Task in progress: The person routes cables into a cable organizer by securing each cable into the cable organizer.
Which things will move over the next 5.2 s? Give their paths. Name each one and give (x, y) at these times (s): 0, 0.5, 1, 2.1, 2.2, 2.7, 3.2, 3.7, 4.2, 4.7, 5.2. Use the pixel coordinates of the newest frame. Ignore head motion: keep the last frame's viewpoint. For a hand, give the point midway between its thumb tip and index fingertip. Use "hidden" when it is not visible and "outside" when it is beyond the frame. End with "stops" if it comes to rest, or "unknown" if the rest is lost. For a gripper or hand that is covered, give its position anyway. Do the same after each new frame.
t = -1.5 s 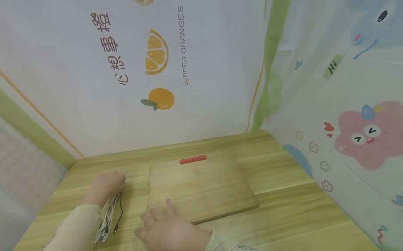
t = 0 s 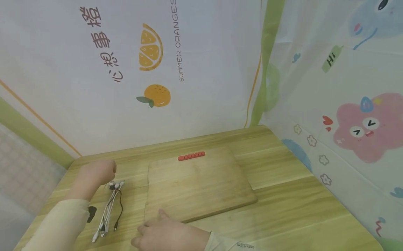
short white USB cable: (104, 204) (98, 186) (109, 179) (165, 166) (169, 161) (180, 161) (184, 163) stops
left hand: (102, 175) (99, 165) (110, 152) (164, 143) (166, 141) (174, 143) (179, 147) (179, 149) (179, 149) (178, 152) (178, 153)
right hand: outside (127, 245) (124, 234) (165, 199) (169, 193) (180, 192) (183, 191) (185, 190) (185, 190) (186, 190) (186, 193)

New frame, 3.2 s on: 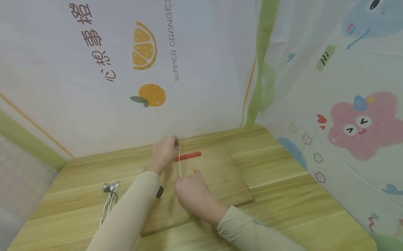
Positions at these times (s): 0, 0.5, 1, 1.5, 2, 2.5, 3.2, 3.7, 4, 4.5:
short white USB cable: (180, 163) (181, 163) (181, 165) (182, 165) (182, 166) (182, 167) (182, 168) (181, 168) stops
left hand: (175, 147) (174, 149) (174, 150) (174, 152) (174, 153) (174, 153) (175, 151) (163, 154) (150, 152) (124, 158)
right hand: (180, 192) (181, 191) (181, 191) (182, 190) (182, 194) (182, 195) (183, 199) (179, 202) (174, 202) (162, 204)

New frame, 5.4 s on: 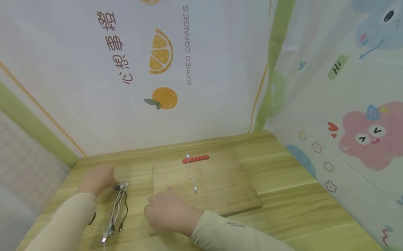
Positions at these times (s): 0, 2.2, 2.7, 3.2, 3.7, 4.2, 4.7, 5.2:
short black USB cable: (127, 206) (105, 215) (101, 220) (101, 218) (110, 209) (124, 199) (147, 190) (163, 183)
left hand: (111, 184) (110, 204) (105, 208) (103, 206) (110, 199) (123, 184) (141, 175) (158, 168)
right hand: (148, 224) (127, 242) (128, 242) (128, 242) (131, 230) (139, 225) (155, 218) (172, 214)

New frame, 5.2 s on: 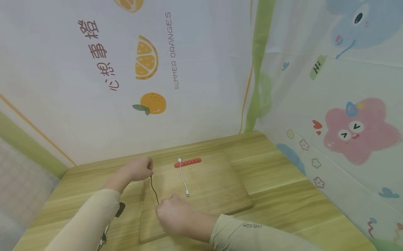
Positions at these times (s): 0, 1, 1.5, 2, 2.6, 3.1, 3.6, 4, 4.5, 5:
short black USB cable: (153, 188) (172, 181) (179, 176) (185, 171) (184, 169) (186, 169) stops
left hand: (148, 174) (167, 167) (172, 163) (177, 155) (177, 157) (179, 157) (179, 157) (179, 158) (179, 161) (173, 165)
right hand: (163, 219) (175, 210) (181, 205) (185, 198) (185, 193) (185, 191) (185, 191) (185, 191) (186, 194) (182, 197)

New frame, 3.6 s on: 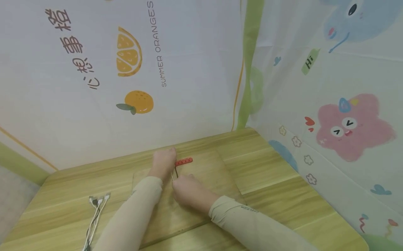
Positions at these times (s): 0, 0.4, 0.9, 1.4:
left hand: (169, 158) (169, 159) (169, 163) (162, 167)

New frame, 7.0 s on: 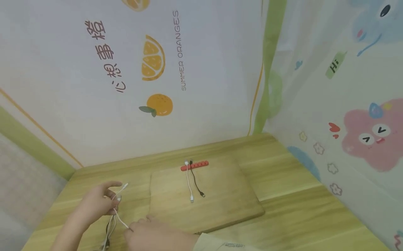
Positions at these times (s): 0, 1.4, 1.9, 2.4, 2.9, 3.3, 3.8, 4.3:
short white USB cable: (117, 213) (169, 183) (194, 175) stops
left hand: (115, 193) (157, 164) (186, 159) (190, 158) stops
right hand: outside (180, 210) (200, 203) (202, 199) stops

